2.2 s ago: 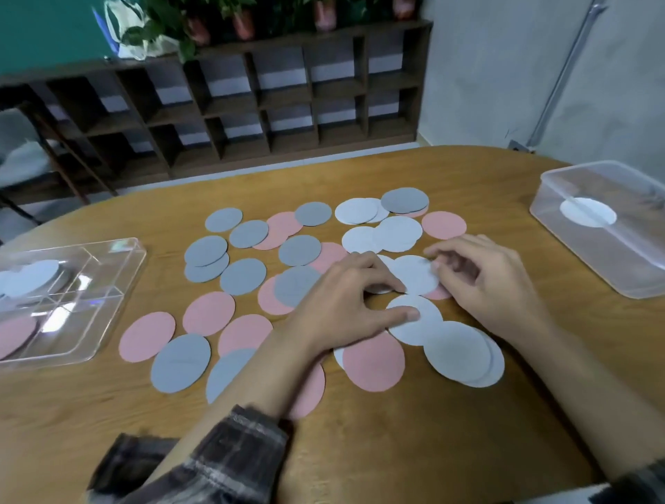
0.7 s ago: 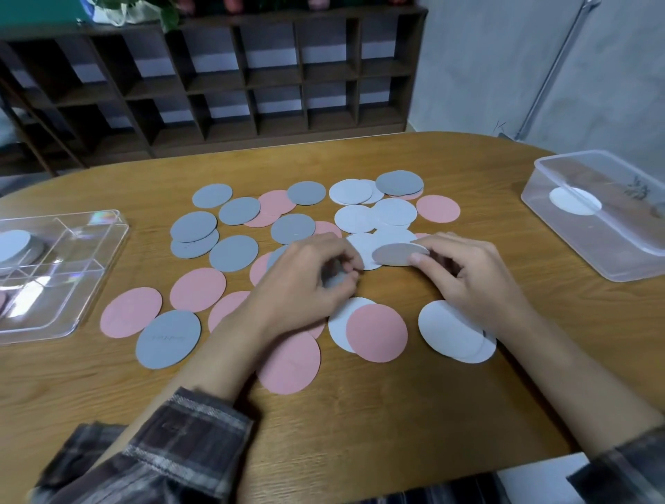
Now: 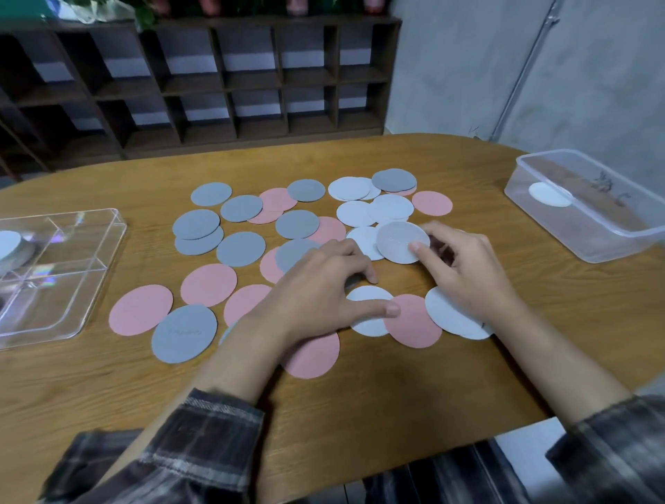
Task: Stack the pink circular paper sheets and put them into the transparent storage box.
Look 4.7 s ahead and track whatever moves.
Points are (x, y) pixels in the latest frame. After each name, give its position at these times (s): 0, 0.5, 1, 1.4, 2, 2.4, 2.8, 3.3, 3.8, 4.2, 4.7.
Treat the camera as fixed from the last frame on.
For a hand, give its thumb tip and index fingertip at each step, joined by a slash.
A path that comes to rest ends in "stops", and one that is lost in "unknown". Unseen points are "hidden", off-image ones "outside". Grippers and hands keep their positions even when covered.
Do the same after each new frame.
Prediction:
stack of white paper circles: (402, 242) (401, 243) (385, 250) (403, 239) (421, 232) (419, 234) (403, 245) (407, 241) (428, 231) stops
white paper circle: (370, 310) (365, 291) (385, 254) hidden hidden hidden hidden hidden hidden hidden hidden
white paper circle: (449, 311) (449, 311) (449, 311) (449, 311) (441, 306) (418, 265) (399, 246) hidden hidden hidden hidden
white paper circle: (476, 329) (476, 329) (476, 329) (476, 329) (476, 329) (476, 329) (476, 329) (476, 329) (476, 329) (457, 310) (443, 276)
left hand: (400, 311)/(378, 281) (375, 288)/(369, 269) (376, 245)/(362, 238) (394, 246)/(371, 244) (440, 325)/(436, 297) (405, 261)/(408, 259) (379, 240)/(379, 219) (389, 237)/(384, 220) (455, 341)/(453, 293) (448, 323)/(441, 304) (420, 261)/(415, 266)
right hand: (415, 244)/(414, 251) (416, 242)/(407, 236) (409, 240)/(388, 242) (423, 236)/(412, 234) (439, 230)/(426, 224) (439, 232)/(424, 227) (433, 234)/(410, 229) (425, 234)/(412, 231) (448, 224)/(435, 222) stops

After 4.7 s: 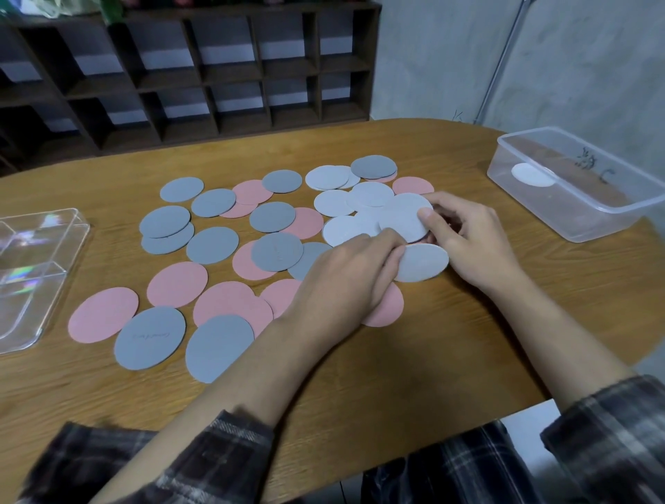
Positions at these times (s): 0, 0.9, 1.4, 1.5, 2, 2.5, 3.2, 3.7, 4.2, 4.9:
stack of white paper circles: (405, 216) (381, 232) (400, 222) (403, 221) (408, 215) (382, 232) (418, 211) (415, 210) (399, 222) (386, 227)
white paper circle: (420, 262) (378, 232) hidden hidden hidden hidden hidden hidden hidden hidden
white paper circle: (345, 230) (349, 233) (351, 234) (352, 233) (363, 229) (378, 235) hidden hidden hidden hidden
white paper circle: (370, 220) (370, 220) (370, 220) (370, 220) (370, 220) (374, 221) (379, 222) (379, 224) (378, 229) (388, 228)
left hand: (397, 248)/(393, 254) (358, 233)/(353, 221) (362, 246)/(347, 213) (361, 247)/(344, 219) (349, 220)/(348, 230) (355, 222)/(355, 211) (384, 243)/(373, 211) (377, 220)/(365, 234) (363, 223)/(366, 215) (364, 216)/(361, 219)
right hand: (425, 210)/(409, 204) (411, 217)/(386, 210) (417, 218)/(406, 206) (420, 216)/(410, 204) (425, 210)/(414, 199) (411, 219)/(389, 201) (435, 205)/(424, 195) (434, 206)/(421, 191) (419, 214)/(400, 194) (402, 224)/(390, 200)

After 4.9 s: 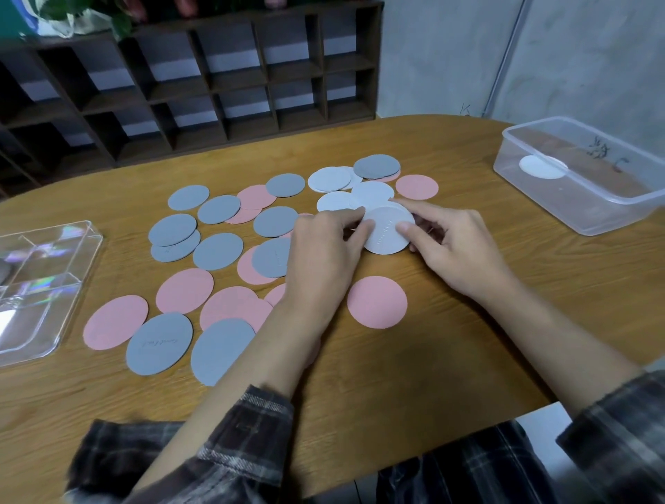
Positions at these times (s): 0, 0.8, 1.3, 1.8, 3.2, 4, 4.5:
stack of white paper circles: (388, 228) (431, 202) (427, 203) (421, 207) (420, 206) (401, 211) (411, 209)
white paper circle: (372, 193) (372, 193) (371, 201) (384, 215) hidden hidden hidden
white paper circle: hidden hidden hidden hidden (373, 195) (400, 211) hidden
white paper circle: (336, 203) (336, 203) (336, 203) (336, 203) (336, 203) (336, 203) (349, 207)
left hand: (365, 218)/(362, 220) (387, 222)/(373, 196) (374, 205)/(367, 212) (364, 190)/(370, 199) (363, 188)/(356, 200) (386, 205)/(382, 190) (366, 204)/(351, 187)
right hand: (404, 224)/(391, 201) (449, 200)/(443, 187) (441, 201)/(434, 188) (439, 204)/(426, 182) (439, 201)/(427, 180) (427, 206)/(414, 183) (429, 211)/(420, 184)

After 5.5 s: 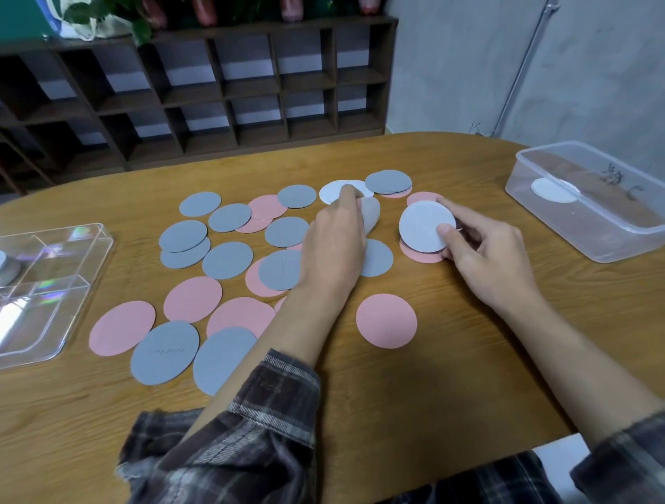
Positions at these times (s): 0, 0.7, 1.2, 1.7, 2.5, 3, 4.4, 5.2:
stack of white paper circles: (427, 227) (414, 229) (419, 230) (418, 230) (420, 195) (412, 196) (391, 215) (405, 205)
white paper circle: (369, 214) (414, 229) hidden hidden hidden hidden hidden hidden
white paper circle: (337, 191) (337, 191) (337, 191) (337, 191) (350, 190) (362, 211) (388, 214) hidden
left hand: (351, 201)/(353, 198) (394, 218)/(398, 203) (402, 221)/(397, 203) (385, 218)/(383, 203) (358, 202)/(344, 175) (363, 198)/(344, 213) (381, 207)/(363, 215) (365, 214)/(349, 223)
right hand: (445, 226)/(437, 198) (447, 225)/(430, 198) (433, 233)/(425, 207) (428, 236)/(424, 221) (432, 200)/(429, 180) (423, 199)/(421, 180) (403, 214)/(398, 179) (420, 205)/(406, 180)

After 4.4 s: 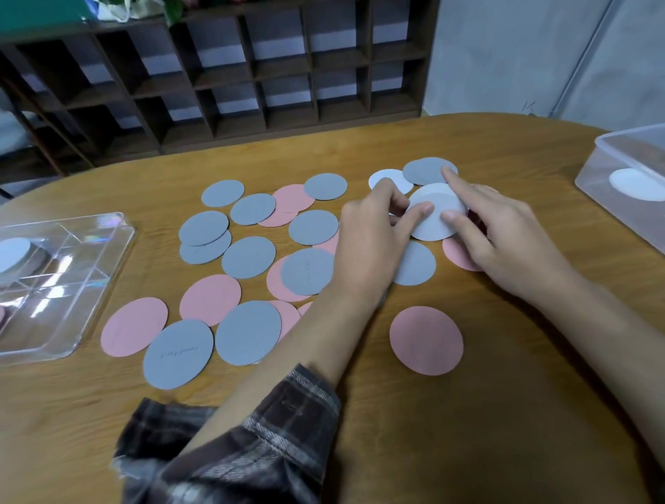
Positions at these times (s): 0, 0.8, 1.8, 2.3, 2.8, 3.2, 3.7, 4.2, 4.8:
stack of white paper circles: (434, 212) (452, 201) (443, 202) (432, 205) (449, 198) (461, 186) (459, 189) (452, 193) (421, 211)
white paper circle: hidden (396, 214) (431, 202) (432, 210) hidden hidden hidden hidden hidden
white paper circle: (390, 180) (390, 180) (390, 180) (390, 180) (390, 180) (406, 181) (413, 186) (416, 210) (417, 218)
left hand: (423, 203)/(401, 211) (403, 209)/(384, 219) (413, 197)/(411, 187) (415, 203)/(403, 226) (416, 217)/(409, 190) (402, 190)/(392, 170) (411, 187)/(390, 193) (390, 187)/(394, 191) (402, 207)/(383, 178)
right hand: (449, 211)/(445, 169) (470, 201)/(456, 171) (469, 198)/(455, 162) (444, 212)/(442, 169) (468, 200)/(458, 168) (482, 191)/(473, 158) (480, 195)/(472, 164) (472, 196)/(463, 164) (453, 204)/(430, 168)

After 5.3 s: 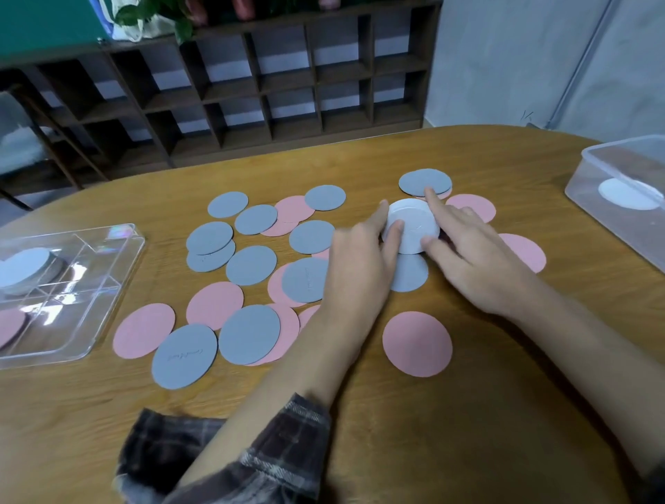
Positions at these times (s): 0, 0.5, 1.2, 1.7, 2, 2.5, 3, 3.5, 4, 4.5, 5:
stack of white paper circles: (410, 225) (415, 230) (352, 298) (118, 328) (6, 318) outside outside outside outside outside outside
left hand: (397, 215)/(384, 192) (394, 230)/(398, 213) (332, 305)/(329, 285) (90, 339)/(87, 318) outside outside outside outside outside (55, 261)/(60, 238) (213, 319)/(207, 291)
right hand: (427, 230)/(424, 184) (436, 234)/(425, 212) (378, 297)/(366, 271) (147, 319)/(143, 293) (33, 305)/(30, 288) outside outside outside outside (114, 250)/(100, 220) (234, 296)/(219, 269)

